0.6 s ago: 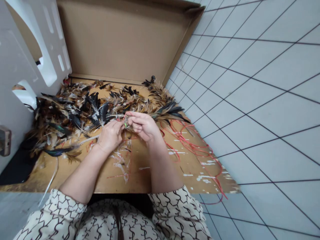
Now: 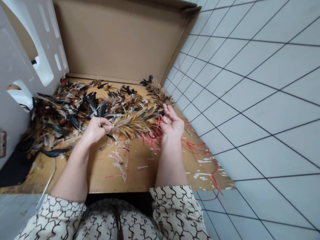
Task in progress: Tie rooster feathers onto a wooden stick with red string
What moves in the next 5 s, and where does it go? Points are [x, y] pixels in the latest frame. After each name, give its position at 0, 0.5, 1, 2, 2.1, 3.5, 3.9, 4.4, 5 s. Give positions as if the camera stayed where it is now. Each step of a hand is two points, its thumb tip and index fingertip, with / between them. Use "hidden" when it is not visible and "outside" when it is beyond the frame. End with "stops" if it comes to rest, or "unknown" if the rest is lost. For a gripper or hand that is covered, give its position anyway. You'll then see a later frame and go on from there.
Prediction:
wooden stick with tied feathers: [131, 124] [115, 93] [118, 96] [110, 96] [110, 96] [109, 96] [109, 97] [116, 100] [121, 101]
brown feather tuft: hidden hidden hidden hidden hidden [129, 110] [136, 105] [126, 112] hidden
black feather tuft: [137, 121] [137, 121] [137, 121] [136, 120] [136, 120] [143, 110] stops
left hand: [113, 128]/[112, 129] [105, 117]/[103, 119] [112, 120]/[111, 118] [108, 117]/[104, 118] [108, 117]/[104, 118] [108, 118]/[105, 117] [109, 117]/[107, 117] [114, 121]/[113, 119] [118, 122]/[115, 121]
right hand: [166, 113]/[168, 104] [151, 116]/[147, 114] [118, 122]/[116, 125] [133, 125]/[128, 121] [131, 126]/[126, 123] [124, 121]/[124, 122] [131, 111]/[130, 113] [118, 121]/[118, 124] [117, 123]/[117, 124]

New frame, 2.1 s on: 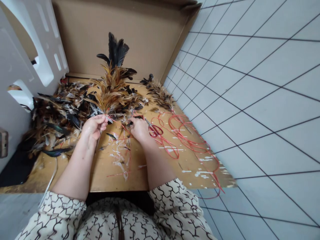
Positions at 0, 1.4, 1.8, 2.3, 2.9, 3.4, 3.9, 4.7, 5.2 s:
wooden stick with tied feathers: [110, 95] [110, 95] [109, 96] [117, 99] [121, 100] [123, 100] [119, 98] [132, 101] [141, 101]
brown feather tuft: hidden [129, 109] [136, 104] [127, 111] hidden hidden hidden hidden hidden
black feather tuft: [136, 119] [143, 108] stops
left hand: [108, 116]/[104, 117] [109, 117]/[106, 117] [109, 117]/[107, 116] [115, 120]/[113, 118] [119, 121]/[116, 121] [119, 121]/[116, 120] [115, 119]/[112, 118] [117, 120]/[118, 119] [122, 123]/[124, 119]
right hand: [132, 125]/[127, 122] [124, 120]/[125, 121] [131, 110]/[131, 112] [119, 120]/[118, 123] [117, 122]/[117, 124] [114, 122]/[118, 123] [110, 125]/[112, 129] [118, 121]/[115, 124] [123, 119]/[121, 122]

